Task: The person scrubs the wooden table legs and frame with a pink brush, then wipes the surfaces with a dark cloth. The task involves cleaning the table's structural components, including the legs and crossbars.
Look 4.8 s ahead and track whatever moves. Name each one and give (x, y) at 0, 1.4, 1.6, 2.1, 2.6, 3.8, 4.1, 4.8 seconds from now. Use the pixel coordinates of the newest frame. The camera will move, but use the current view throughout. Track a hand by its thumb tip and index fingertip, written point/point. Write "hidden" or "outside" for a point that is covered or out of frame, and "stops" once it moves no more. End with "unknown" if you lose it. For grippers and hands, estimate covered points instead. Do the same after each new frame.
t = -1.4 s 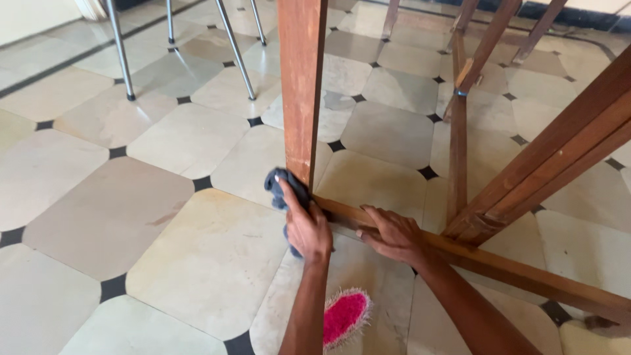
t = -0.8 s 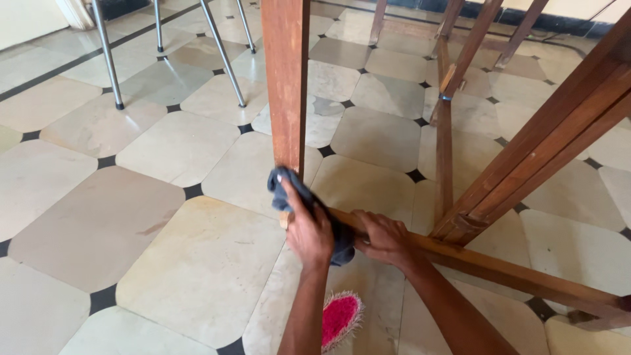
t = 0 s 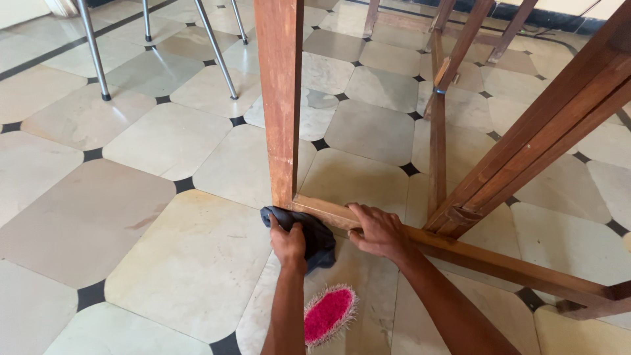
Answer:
dark blue-gray cloth: (308, 235) (324, 238) (328, 238) (302, 256) (384, 222) (383, 249) (330, 222) (486, 292)
left hand: (298, 222)/(268, 210) (316, 227)/(302, 186) (319, 218)/(304, 189) (297, 235)/(288, 205) (320, 224)/(321, 189) (304, 231)/(306, 204) (305, 225)/(306, 212) (341, 242)/(359, 211)
right hand: (352, 234)/(353, 205) (358, 236)/(354, 205) (359, 235)/(355, 204) (356, 233)/(352, 199) (378, 225)/(367, 191) (396, 248)/(367, 231) (339, 231)/(320, 212) (497, 293)/(462, 255)

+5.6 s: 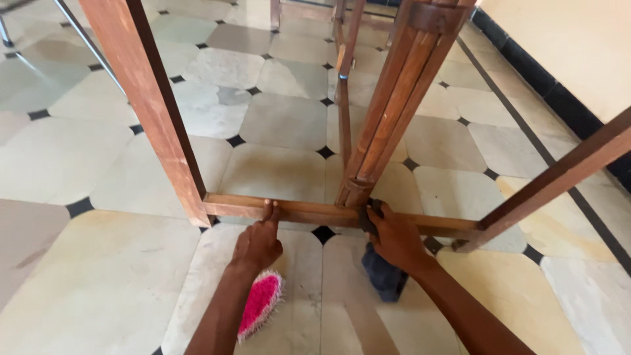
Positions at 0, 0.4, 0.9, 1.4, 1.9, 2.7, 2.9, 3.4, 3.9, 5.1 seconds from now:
dark blue-gray cloth: (380, 256) (352, 265) (359, 270) (344, 276) (310, 262) (385, 263) (393, 267) (404, 261) (414, 261) (447, 262)
left hand: (270, 245)/(272, 203) (267, 243)/(270, 204) (294, 237)/(298, 201) (340, 218)/(334, 207) (341, 220)/(331, 207) (337, 222)/(332, 210) (338, 220)/(331, 208) (332, 228)/(329, 209) (341, 225)/(332, 207) (359, 205)/(336, 219)
right hand: (369, 236)/(370, 208) (351, 234)/(358, 218) (372, 246)/(382, 230) (348, 245)/(353, 227) (334, 228)/(323, 228) (382, 234)/(386, 211) (400, 241)/(396, 212) (399, 233)/(398, 210) (411, 239)/(407, 211) (443, 232)/(447, 212)

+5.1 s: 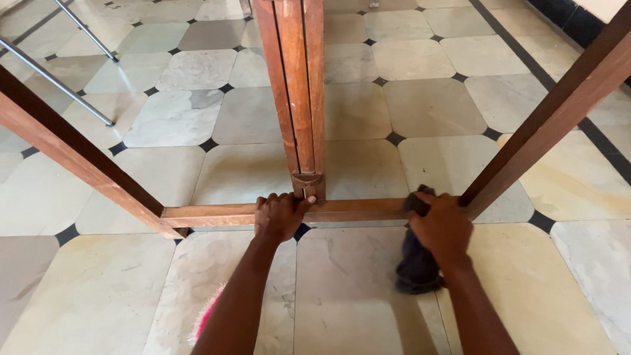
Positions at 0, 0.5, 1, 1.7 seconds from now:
dark blue-gray cloth: (418, 248) (383, 247) (393, 247) (435, 221)
left hand: (314, 198)/(296, 214) (312, 200)/(293, 209) (301, 206)/(290, 200) (414, 226)/(432, 193)
right hand: (411, 216)/(416, 193) (364, 227)/(370, 198) (392, 224)/(396, 195) (446, 214)/(468, 206)

